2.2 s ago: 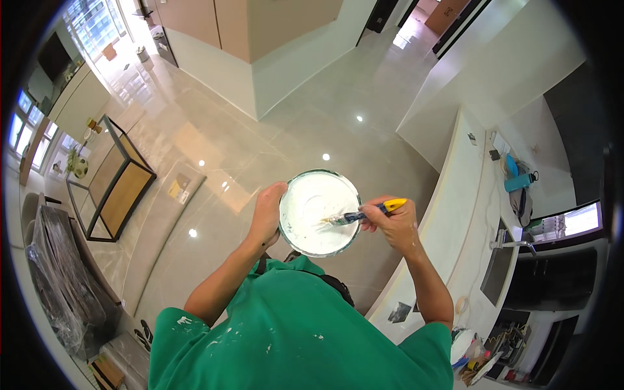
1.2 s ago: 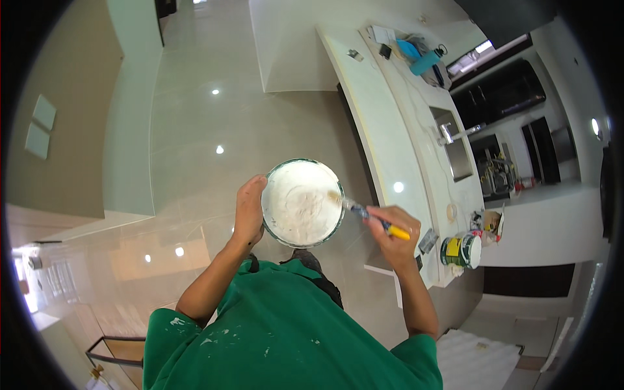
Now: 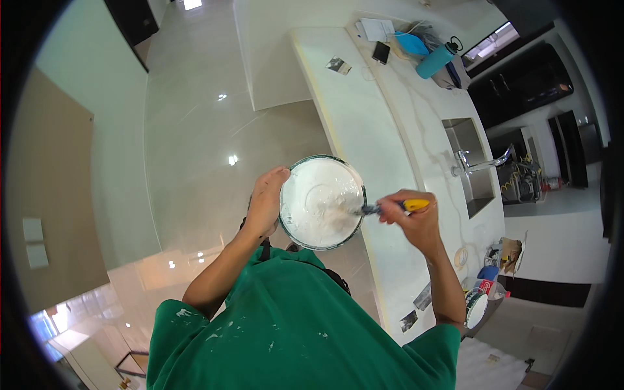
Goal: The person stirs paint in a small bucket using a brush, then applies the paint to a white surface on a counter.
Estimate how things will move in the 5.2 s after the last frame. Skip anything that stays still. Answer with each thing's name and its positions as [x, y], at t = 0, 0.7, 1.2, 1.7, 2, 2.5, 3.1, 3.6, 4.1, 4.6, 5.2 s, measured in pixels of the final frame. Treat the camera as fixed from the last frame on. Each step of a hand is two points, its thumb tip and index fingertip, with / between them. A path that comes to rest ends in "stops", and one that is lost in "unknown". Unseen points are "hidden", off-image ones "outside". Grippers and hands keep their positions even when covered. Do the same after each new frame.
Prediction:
round green-rimmed paint lid with white paint: [322, 202] [322, 125] [334, 122] [335, 129] [336, 143] [332, 146] [327, 126] [331, 132] [331, 134] [329, 134] [329, 139]
paintbrush with blue and yellow handle: [382, 209] [380, 143] [355, 156] [355, 159] [358, 151] [363, 137] [369, 163] [369, 154] [380, 133] [368, 138] [337, 149]
left hand: [285, 171]/[295, 177] [298, 89]/[306, 98] [309, 90]/[315, 99] [310, 95]/[317, 104] [317, 109]/[323, 119] [317, 109]/[323, 119] [303, 94]/[310, 103] [309, 99]/[317, 108] [308, 99]/[316, 108] [309, 99]/[318, 108] [310, 104]/[317, 113]
right hand: [380, 207]/[379, 205] [375, 145]/[378, 134] [362, 162]/[365, 147] [358, 167]/[360, 155] [357, 162]/[359, 147] [358, 150]/[361, 131] [367, 166]/[371, 159] [372, 149]/[369, 153] [378, 136]/[381, 129] [359, 150]/[363, 137] [338, 159]/[339, 142]

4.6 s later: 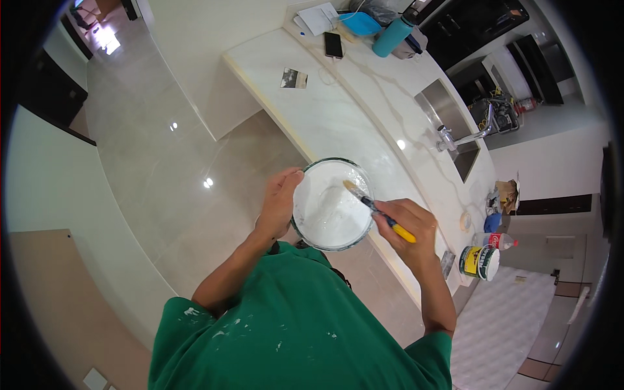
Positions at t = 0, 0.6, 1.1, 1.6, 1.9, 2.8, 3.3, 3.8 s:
round green-rimmed paint lid with white paint: [332, 204] [333, 208] [326, 197] [322, 186] [326, 191] [320, 193] [326, 199] [325, 233]
paintbrush with blue and yellow handle: [378, 211] [356, 240] [377, 197] [361, 231] [386, 207] [385, 213] [391, 210] [380, 257]
left hand: [297, 171]/[309, 175] [300, 175]/[310, 180] [289, 168]/[299, 172] [282, 158]/[293, 160] [289, 161]/[300, 164] [285, 164]/[296, 169] [292, 167]/[302, 171] [307, 194]/[314, 200]
right hand: [373, 225]/[374, 213] [358, 246]/[357, 236] [377, 207]/[377, 196] [362, 231]/[361, 226] [385, 206]/[382, 207] [380, 218]/[380, 210] [384, 211]/[384, 212] [382, 261]/[382, 256]

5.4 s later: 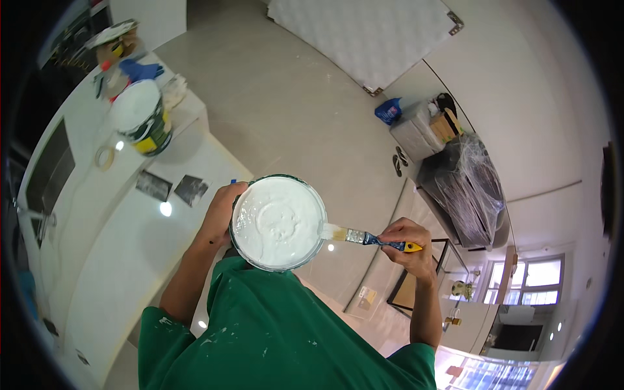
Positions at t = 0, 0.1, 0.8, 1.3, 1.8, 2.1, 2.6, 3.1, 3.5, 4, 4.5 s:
round green-rimmed paint lid with white paint: [279, 222] [281, 205] [318, 147] [277, 139] [231, 166] [249, 180] [290, 199] [304, 224] [289, 220] [274, 201] [282, 218]
paintbrush with blue and yellow handle: [371, 239] [377, 226] [381, 136] [317, 98] [243, 102] [224, 95] [226, 134] [249, 166] [230, 162] [210, 169] [208, 170]
left hand: [238, 191]/[251, 196] [245, 165]/[256, 172] [279, 128]/[289, 132] [235, 148]/[246, 146] [212, 202]/[212, 195] [252, 219]/[247, 211] [318, 237]/[304, 230] [333, 258]/[317, 252] [325, 246]/[309, 244] [316, 217]/[300, 220] [324, 231]/[307, 238]
right hand: [381, 254]/[379, 244] [387, 235]/[385, 224] [390, 122]/[386, 130] [322, 77]/[322, 87] [255, 92]/[246, 92] [224, 83]/[220, 90] [209, 121]/[217, 130] [243, 151]/[243, 163] [224, 143]/[225, 154] [184, 163]/[199, 166] [189, 166]/[201, 170]

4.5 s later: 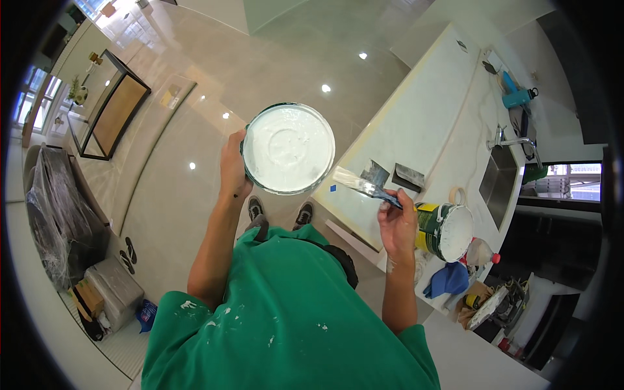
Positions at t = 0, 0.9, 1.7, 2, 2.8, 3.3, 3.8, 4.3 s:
round green-rimmed paint lid with white paint: [289, 148] [213, 165] [205, 178] [203, 179] [202, 175] [203, 175] [204, 173] [204, 153]
paintbrush with blue and yellow handle: [375, 191] [352, 202] [352, 193] [350, 198] [346, 204] [343, 210] [338, 212] [367, 178]
left hand: [242, 132]/[258, 127] [177, 171]/[188, 162] [169, 186]/[180, 176] [168, 187]/[177, 177] [165, 182]/[177, 172] [166, 180]/[178, 170] [167, 179]/[180, 169] [171, 156]/[184, 149]
right hand: [397, 189]/[382, 190] [358, 213]/[359, 199] [355, 205]/[356, 194] [355, 205]/[355, 193] [349, 212]/[348, 200] [344, 218]/[343, 206] [345, 219]/[343, 207] [373, 188]/[373, 179]

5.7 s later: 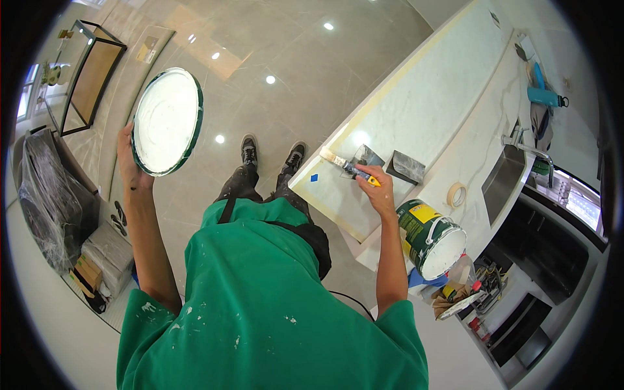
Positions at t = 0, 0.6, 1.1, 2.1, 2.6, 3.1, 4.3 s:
round green-rimmed paint lid with white paint: [168, 121] [171, 116] [172, 112] outside outside outside outside
paintbrush with blue and yellow handle: [351, 169] [354, 166] [377, 146] [387, 156] [389, 132] [394, 125] [373, 146]
left hand: [129, 127]/[143, 116] [130, 121]/[147, 110] [134, 116]/[151, 105] outside outside outside outside
right hand: [360, 175]/[360, 163] [355, 183]/[357, 169] [380, 158]/[383, 148] [400, 166]/[396, 160] [397, 138]/[393, 135] [401, 131]/[397, 130] [380, 153]/[376, 151]

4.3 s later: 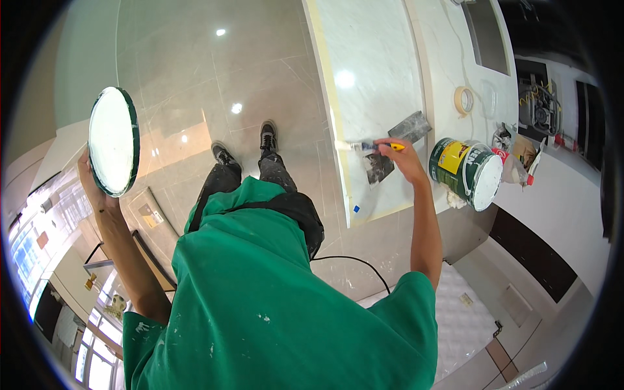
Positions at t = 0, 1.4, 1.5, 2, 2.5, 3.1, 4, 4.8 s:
round green-rimmed paint lid with white paint: [114, 141] [116, 149] [115, 151] [117, 152] [115, 153] [169, 107] outside outside
paintbrush with blue and yellow handle: [370, 146] [365, 103] [363, 91] [366, 99] [362, 72] [335, 6] outside outside
left hand: [88, 152]/[100, 138] [93, 158]/[98, 150] [92, 160]/[96, 152] [92, 164]/[97, 155] [88, 167]/[96, 157] [121, 118]/[135, 110] outside outside
right hand: [379, 149]/[375, 145] [375, 99]/[370, 99] [374, 86]/[369, 85] [375, 89]/[370, 91] [371, 64]/[366, 67] [353, 6]/[344, 4] outside outside

